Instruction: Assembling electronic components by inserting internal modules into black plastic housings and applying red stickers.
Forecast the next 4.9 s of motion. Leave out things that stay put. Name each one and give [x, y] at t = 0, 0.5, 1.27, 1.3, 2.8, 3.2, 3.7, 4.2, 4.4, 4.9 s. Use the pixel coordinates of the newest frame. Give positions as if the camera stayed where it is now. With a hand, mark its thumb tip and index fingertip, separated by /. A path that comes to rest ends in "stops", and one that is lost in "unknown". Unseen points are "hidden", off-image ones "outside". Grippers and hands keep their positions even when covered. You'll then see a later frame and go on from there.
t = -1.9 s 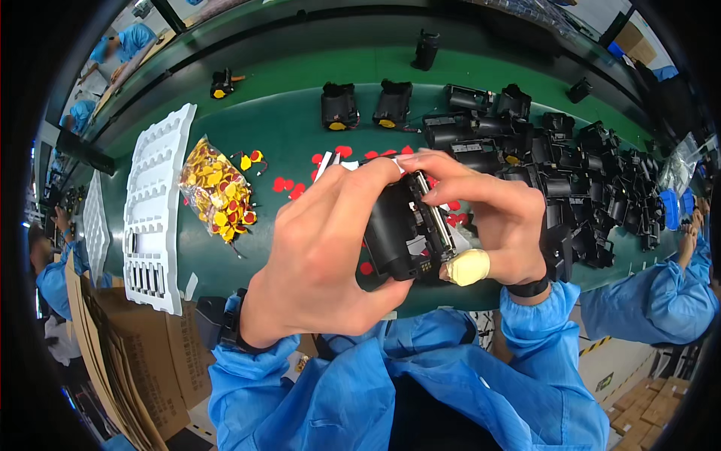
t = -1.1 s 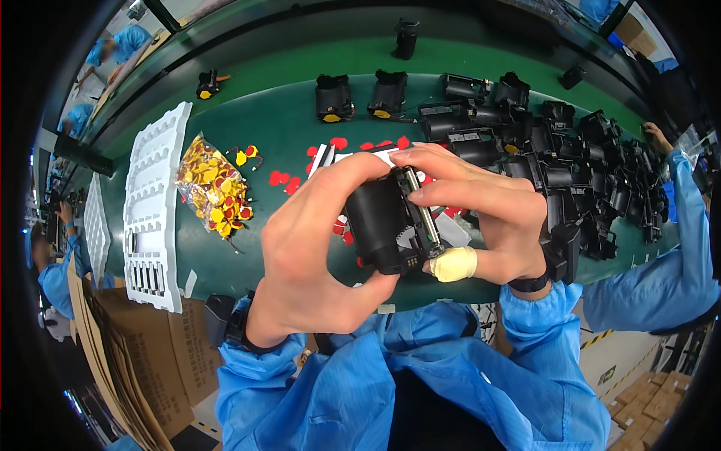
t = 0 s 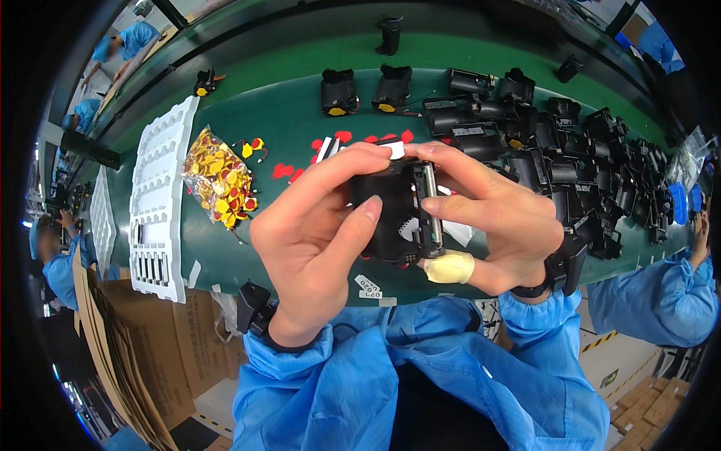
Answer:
black plastic housing: [389, 212] [392, 220] [397, 228] [391, 221] [404, 282] [381, 258] [351, 219] [251, 58] [254, 67] [244, 67]
printer module with metal bar: [430, 209] [433, 216] [418, 206] [415, 211] [430, 244] [405, 231] [390, 195] [260, 58] [261, 67] hidden
left hand: [375, 214]/[373, 150] [360, 197]/[370, 165] [359, 200]/[366, 171] [354, 197]/[359, 168] [367, 263]/[391, 245] [341, 228]/[347, 199] [397, 224]/[368, 155] [264, 48]/[258, 40] [261, 59]/[255, 50] [299, 22]/[286, 34]
right hand: [431, 258]/[429, 203] [423, 268]/[431, 209] [429, 261]/[411, 200] [427, 268]/[404, 197] [412, 251]/[438, 253] [395, 253]/[421, 256] [375, 241]/[409, 230] [445, 182]/[449, 151] [427, 202]/[429, 180] [428, 198]/[430, 177]

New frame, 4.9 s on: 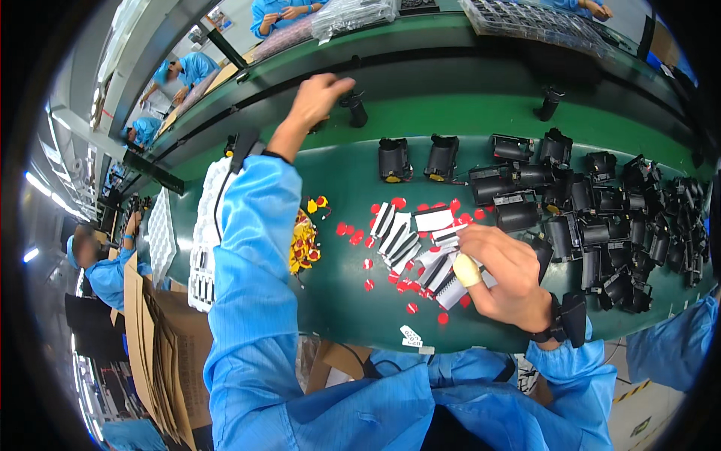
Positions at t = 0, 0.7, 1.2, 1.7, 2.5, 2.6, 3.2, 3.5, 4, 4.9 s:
black plastic housing: [303, 125] [282, 136] stops
black plastic housing: [356, 109] [356, 109] [356, 109] [356, 109] [356, 109] [356, 109] [356, 109] [356, 109] [356, 109] [437, 241]
yellow disc with wire: [321, 201] [321, 201] hidden hidden [448, 256] [447, 257] [428, 272] [456, 235] [461, 220] [456, 248]
left hand: [350, 83]/[339, 93] [316, 190]/[313, 173] [327, 201]/[325, 195] [318, 210]/[311, 202] [431, 269]/[442, 256] [433, 269]/[445, 259] [411, 279]/[416, 271] [356, 226]/[354, 224] [349, 175]/[327, 175] [444, 265]/[442, 247]
right hand: [465, 265]/[466, 248] [480, 257]/[481, 247] [451, 258]/[453, 249] [446, 268]/[451, 258] [471, 252]/[462, 267] [467, 254]/[461, 270] [454, 269]/[445, 279] [477, 240]/[470, 249] [488, 225]/[478, 233] [471, 254]/[470, 254]

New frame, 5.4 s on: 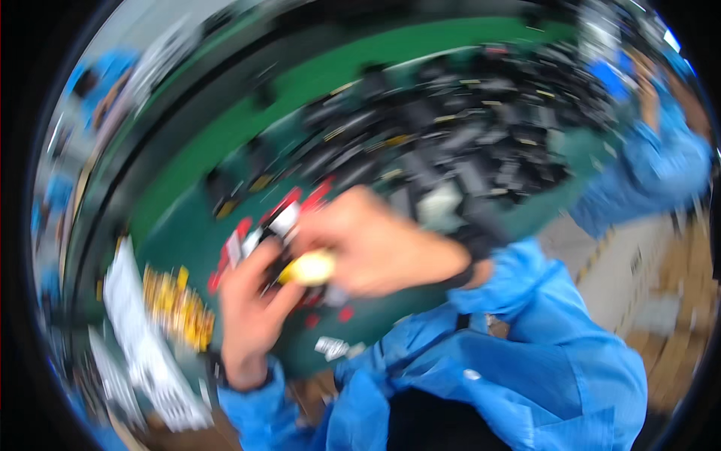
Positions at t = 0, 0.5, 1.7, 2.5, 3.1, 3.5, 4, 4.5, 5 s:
black plastic housing: [276, 257] [236, 257] [180, 221] stops
yellow disc with wire: [288, 273] hidden [187, 240] stops
yellow disc with wire: [180, 284] [180, 284] [180, 284] [243, 271] [298, 258] [306, 252] [316, 245] [305, 245] [310, 241]
left hand: [298, 283]/[286, 257] [227, 280]/[222, 249] [162, 261]/[157, 252] [187, 283]/[182, 272] [308, 322]/[304, 303] [279, 274]/[284, 265] [273, 264]/[297, 250] [285, 283]/[266, 261] [282, 287]/[294, 275]
right hand: [305, 275]/[305, 258] [278, 289]/[277, 257] [310, 255]/[280, 215] [300, 274]/[284, 253] [295, 259]/[295, 276] [294, 277]/[293, 273] [321, 288]/[314, 279] [292, 270]/[295, 271] [297, 261]/[300, 275]

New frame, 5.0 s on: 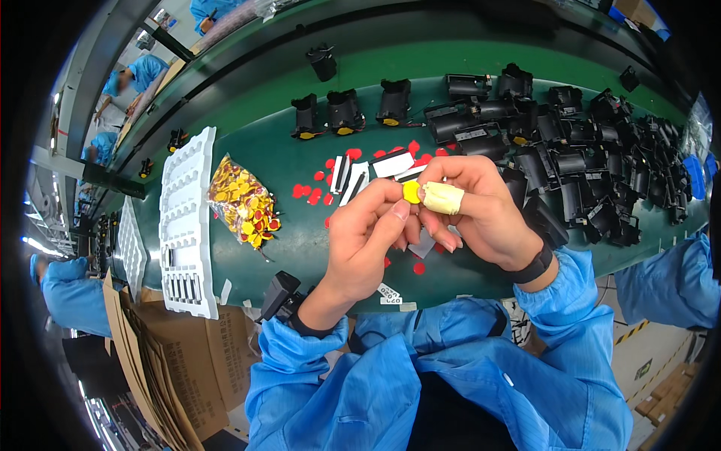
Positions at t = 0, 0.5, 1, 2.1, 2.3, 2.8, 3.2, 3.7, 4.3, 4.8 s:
black plastic housing: [322, 62] [322, 62] [322, 62] [403, 170] [406, 175] [406, 169] [420, 176] [406, 179] [283, 129] [283, 129]
yellow disc with wire: [412, 192] [471, 134] [451, 128] [429, 193] [425, 201] [422, 204] [421, 213] [408, 205] [278, 147] [278, 147]
printer module with metal bar: [170, 257] [170, 257] [170, 257] [170, 257] [170, 257] [170, 257] [170, 257] [170, 257] [170, 257] [199, 235]
left hand: [402, 207]/[414, 203] [304, 209]/[298, 210] [287, 67]/[269, 82] [416, 209]/[418, 186] [413, 216]/[420, 189] [418, 223]/[417, 193] [413, 214]/[414, 198] [390, 198]/[388, 181] [264, 162]/[261, 148] [175, 256]/[170, 253]
right hand: [430, 190]/[424, 204] [493, 140]/[481, 150] [465, 138]/[462, 142] [443, 197]/[445, 192] [436, 206]/[446, 195] [437, 208]/[449, 196] [425, 220]/[423, 138] [425, 203]/[429, 129] [443, 191]/[436, 152] [445, 185]/[430, 168]

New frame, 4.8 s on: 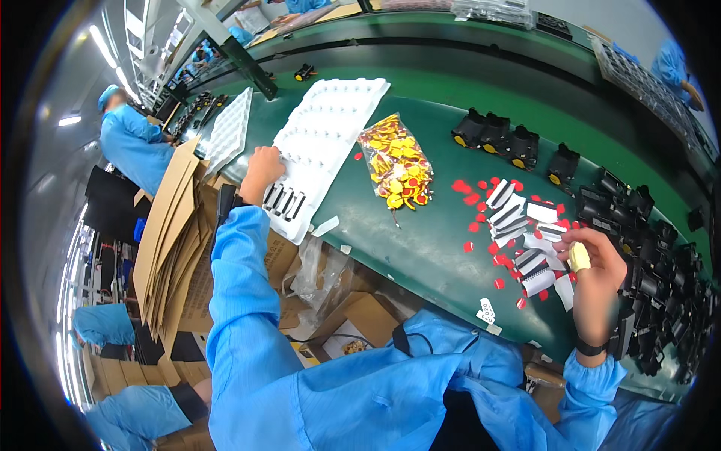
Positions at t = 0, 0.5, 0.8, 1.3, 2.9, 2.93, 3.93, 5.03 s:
black plastic housing: [470, 127] [470, 127] [470, 127] [470, 127] [467, 131] [470, 132] [549, 256] [545, 251]
printer module with metal bar: [341, 162] [442, 170] [563, 240] [550, 247] [577, 242] [578, 242] [567, 254] [557, 259]
left hand: [276, 166]/[271, 161] [439, 171]/[445, 164] [568, 234]/[565, 237] [559, 256]/[552, 257] [455, 150]/[473, 111] [457, 153]/[474, 116] [517, 277]/[562, 225] [516, 271]/[556, 241]
right hand: [576, 252]/[573, 233] [539, 263]/[557, 218] [550, 267]/[575, 218] [546, 278]/[565, 243] [561, 271]/[590, 242] [562, 270]/[591, 242] [550, 291]/[581, 253] [554, 288]/[567, 253]

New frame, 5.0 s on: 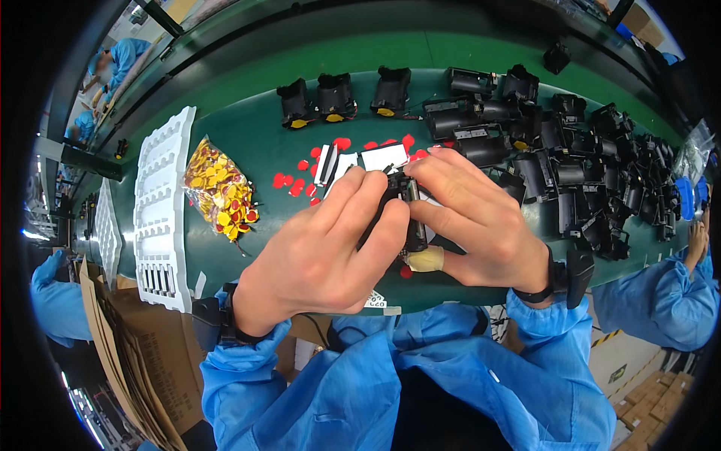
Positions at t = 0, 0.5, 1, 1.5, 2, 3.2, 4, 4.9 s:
black plastic housing: [389, 214] [380, 227] [403, 210] [395, 235] [375, 233] [378, 241] [382, 249] [392, 257]
printer module with metal bar: [415, 212] [414, 238] [440, 204] [435, 226] [418, 220] [410, 228] [415, 230] [423, 238]
left hand: [371, 249]/[387, 203] [379, 260]/[348, 195] [390, 227]/[385, 167] [396, 206]/[400, 193] [378, 200]/[386, 181] [367, 214]/[359, 209] [390, 232]/[375, 224] [397, 252]/[386, 235]
right hand: [433, 243]/[423, 201] [412, 249]/[398, 188] [431, 262]/[441, 155] [427, 273]/[427, 190] [426, 269]/[423, 200] [431, 256]/[418, 226] [416, 257]/[430, 248] [420, 272]/[436, 259]

